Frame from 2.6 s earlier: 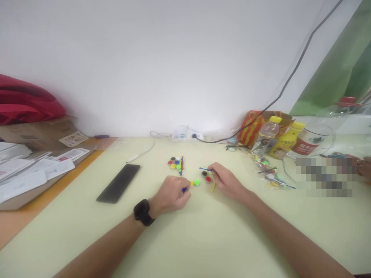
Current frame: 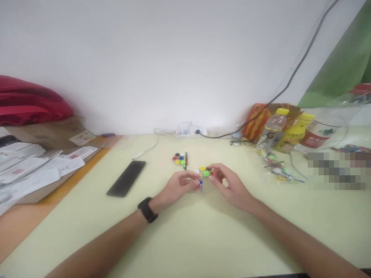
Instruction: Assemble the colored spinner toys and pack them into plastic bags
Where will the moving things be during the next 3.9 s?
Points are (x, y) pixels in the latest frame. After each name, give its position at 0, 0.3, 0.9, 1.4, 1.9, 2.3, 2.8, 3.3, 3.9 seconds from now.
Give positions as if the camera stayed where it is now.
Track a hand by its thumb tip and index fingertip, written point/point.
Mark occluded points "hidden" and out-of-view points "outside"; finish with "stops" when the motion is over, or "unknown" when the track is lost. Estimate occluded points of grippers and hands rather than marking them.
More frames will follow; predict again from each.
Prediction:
right hand: (211, 178)/(207, 170) (212, 176)/(211, 177) (206, 182)/(210, 184) (206, 181)/(208, 186) (205, 183)/(206, 188) (207, 185)/(212, 184) (207, 186)/(212, 185) (210, 187)/(209, 180) (206, 186)/(208, 184)

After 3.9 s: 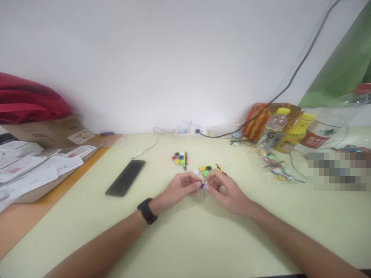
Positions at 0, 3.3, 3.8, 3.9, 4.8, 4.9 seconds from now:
blue disc: (202, 186) hidden hidden hidden (242, 169) (242, 169)
blue stick: (204, 187) hidden hidden (240, 165) stops
green disc: (206, 173) (206, 173) (202, 176) (202, 177) (196, 182) (196, 181)
green stick: hidden (229, 161) (224, 163) (219, 174) (210, 168) (209, 167)
left hand: (203, 185)/(203, 185) (238, 269)/(259, 251) (204, 185)/(211, 179) (202, 185)/(210, 181) (201, 186)/(200, 180) (201, 186)/(200, 180)
right hand: (207, 186)/(208, 184) (230, 157)/(230, 159) (229, 166)/(224, 165) (228, 176)/(224, 178) (216, 169)/(212, 170) (217, 169)/(212, 169)

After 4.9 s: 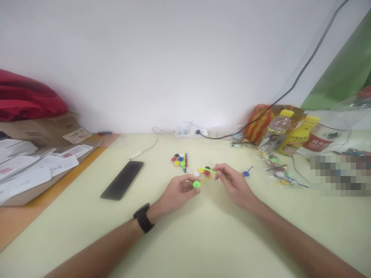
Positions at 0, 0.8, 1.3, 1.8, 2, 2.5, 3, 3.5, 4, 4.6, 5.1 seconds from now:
green disc: (197, 185) (201, 189) (200, 191) (203, 190) stops
green stick: (211, 171) (199, 190) (197, 193) (199, 194) (203, 190) (202, 186) (203, 192) (203, 192) (205, 187) (204, 192) (204, 187)
left hand: (203, 191)/(201, 184) (207, 193)/(211, 188) (202, 194)/(207, 194) (202, 188)/(205, 189) (201, 185)/(203, 183) (200, 184)/(201, 182) (203, 187)/(202, 186) stops
right hand: (219, 172)/(214, 172) (208, 192)/(208, 192) (209, 193)/(206, 192) (211, 186)/(207, 182) (216, 180)/(213, 175) (214, 183)/(212, 181) (207, 189)/(210, 190) (214, 186)/(213, 177) (208, 189)/(210, 189) (212, 191)/(208, 185) (209, 188)/(208, 183)

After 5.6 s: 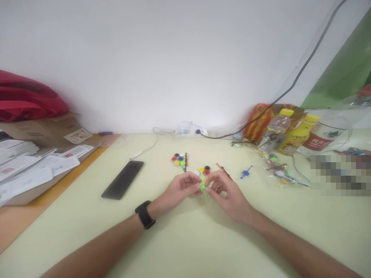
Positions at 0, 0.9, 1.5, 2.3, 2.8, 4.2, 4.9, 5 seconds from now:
left hand: (202, 185)/(202, 186) (202, 185)/(202, 185) (202, 185)/(202, 184) (203, 187)/(202, 187) (204, 188)/(204, 188) (200, 195)/(202, 197) (199, 191)/(202, 193) (198, 189)/(201, 191)
right hand: (208, 190)/(207, 186) (208, 190)/(208, 186) (213, 186)/(218, 166) (207, 191)/(210, 191) (207, 196)/(205, 193) (226, 174)/(223, 173) (227, 173)/(226, 177) (226, 173)/(225, 177)

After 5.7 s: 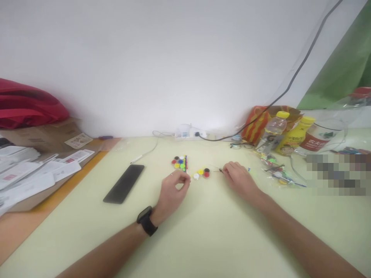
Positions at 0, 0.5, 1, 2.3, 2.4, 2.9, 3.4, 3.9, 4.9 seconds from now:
yellow stick: (193, 178) (192, 177) (196, 169) stops
red disc: (206, 175) (206, 175) (206, 175) (198, 190) (199, 189) (199, 190) (202, 190) (202, 188) (203, 191)
red stick: (222, 171) (215, 176) (216, 176) (198, 192) (199, 191) (197, 194) (203, 191) (203, 190) (205, 194)
left hand: (187, 180)/(190, 181) (189, 180)/(190, 180) (195, 189)/(200, 182) (206, 196)/(207, 191) (205, 194)/(207, 189) (202, 195)/(204, 194) (202, 193)/(203, 193) (201, 189)/(201, 186) (203, 192)/(202, 190)
right hand: (226, 171)/(225, 175) (219, 176)/(216, 179) (220, 177)/(217, 180) (210, 195)/(203, 196) (210, 194)/(204, 195) (211, 195)/(205, 193) (210, 192)/(205, 191) (214, 187)/(209, 177) (206, 191)/(209, 192)

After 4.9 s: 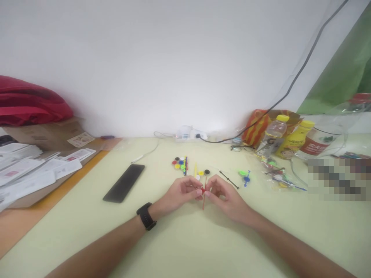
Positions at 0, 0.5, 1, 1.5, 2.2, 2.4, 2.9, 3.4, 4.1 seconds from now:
red disc: (203, 191) (202, 190) (202, 190) (201, 189) (203, 190) (217, 177) hidden hidden hidden
red stick: (205, 193) (203, 193) (203, 190) (202, 190) (204, 190) (218, 177) (235, 169) stops
left hand: (203, 191)/(202, 190) (202, 189)/(203, 188) (202, 189)/(202, 189) (202, 187)/(202, 188) (204, 190)/(204, 190) (200, 186)/(201, 184) (194, 190)/(201, 181) (196, 193)/(203, 182) (196, 193)/(202, 182)
right hand: (206, 191)/(208, 192) (215, 192)/(209, 182) (208, 194)/(206, 187) (214, 185)/(210, 183) (207, 193)/(205, 195) (219, 177)/(217, 178) (241, 174)/(238, 173) (233, 179)/(233, 185) (231, 179)/(231, 186)

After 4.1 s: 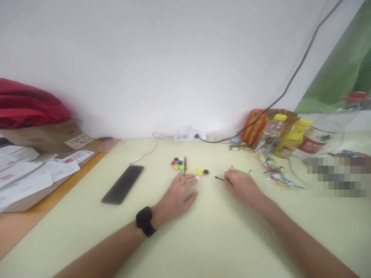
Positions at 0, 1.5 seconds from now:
black stick: (223, 180) (220, 168)
white disc: (198, 178) (220, 173)
right hand: (230, 179)/(230, 186) (222, 173)/(219, 174)

